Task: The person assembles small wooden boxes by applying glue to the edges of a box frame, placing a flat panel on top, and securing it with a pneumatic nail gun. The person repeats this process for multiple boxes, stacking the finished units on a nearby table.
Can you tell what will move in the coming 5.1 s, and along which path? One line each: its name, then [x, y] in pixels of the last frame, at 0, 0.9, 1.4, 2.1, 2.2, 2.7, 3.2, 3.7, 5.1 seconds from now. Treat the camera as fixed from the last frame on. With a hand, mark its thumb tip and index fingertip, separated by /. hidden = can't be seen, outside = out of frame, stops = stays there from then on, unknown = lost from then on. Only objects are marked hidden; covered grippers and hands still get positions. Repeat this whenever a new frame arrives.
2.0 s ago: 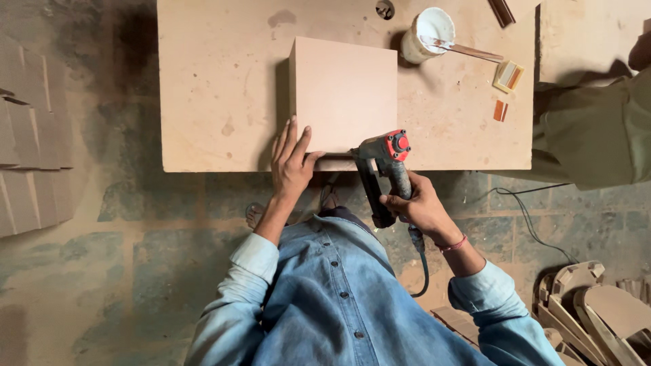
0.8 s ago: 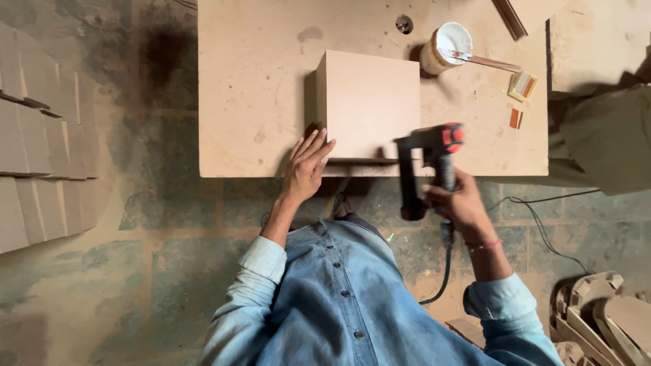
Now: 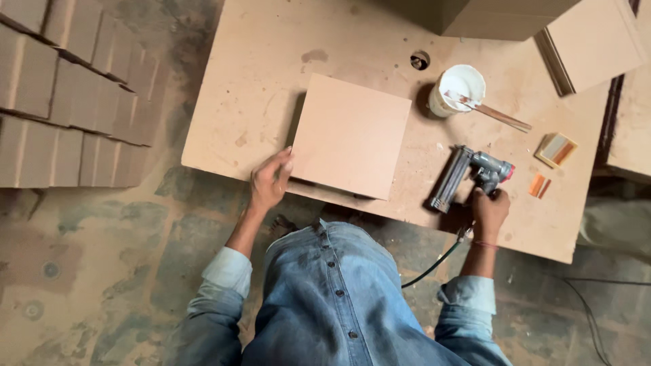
square wooden box frame: [350, 137] [326, 151] [320, 150] [313, 139] [317, 137] [311, 137] [305, 132] [320, 153] [308, 134]
wooden glue spreader stick: [490, 112] [490, 112] [501, 103] [485, 141] [484, 149] [389, 150] [364, 204] [364, 216] [347, 194]
left hand: [293, 165]/[290, 153] [278, 165]/[269, 151] [273, 158]/[267, 144] [264, 136]/[262, 121] [263, 132]/[262, 118] [257, 127]/[254, 123] [254, 129]/[253, 125] [241, 159]/[239, 145] [247, 140]/[269, 119]
right hand: [476, 186]/[481, 184] [391, 178]/[392, 157] [491, 112]/[496, 111] [494, 162]/[487, 161] [488, 169]/[481, 166] [407, 172]/[393, 148] [390, 210]/[370, 190] [364, 241]/[366, 217] [344, 224]/[345, 195]

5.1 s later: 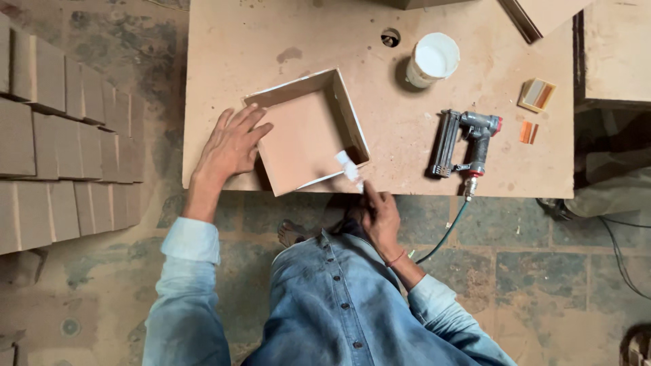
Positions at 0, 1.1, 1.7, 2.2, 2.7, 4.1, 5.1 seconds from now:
square wooden box frame: [307, 131] [322, 113] stops
wooden glue spreader stick: [358, 183] [339, 175] [456, 70] [478, 68] stops
flat square wooden panel: [551, 12] [551, 12] [551, 12] outside outside [314, 108] [323, 107]
left hand: [248, 150]/[266, 125] [252, 165]/[243, 155] [236, 169]/[229, 164] [255, 167]/[245, 163] [258, 157]/[249, 149] [306, 168]/[279, 146] [308, 168]/[285, 148]
right hand: [360, 212]/[356, 184] [348, 208]/[344, 176] [450, 92]/[452, 85] [510, 23]/[549, 5] [595, 42]/[600, 31] [370, 139]/[379, 117] [347, 57]/[338, 52]

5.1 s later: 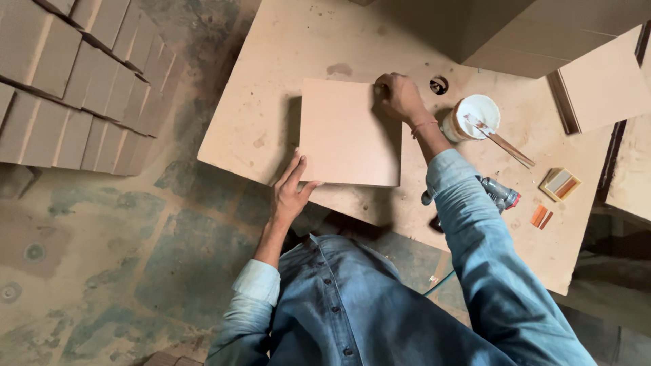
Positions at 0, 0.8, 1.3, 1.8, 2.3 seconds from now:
pneumatic nail gun: [492, 195] [492, 195] [492, 195] [483, 204] [429, 198]
flat square wooden panel: [351, 132] [346, 128] [356, 128] [353, 129] [319, 123]
right hand: [385, 92]/[378, 85] [396, 189]/[402, 178] [399, 189]/[405, 179] [481, 218]/[491, 222] [428, 219]/[433, 214]

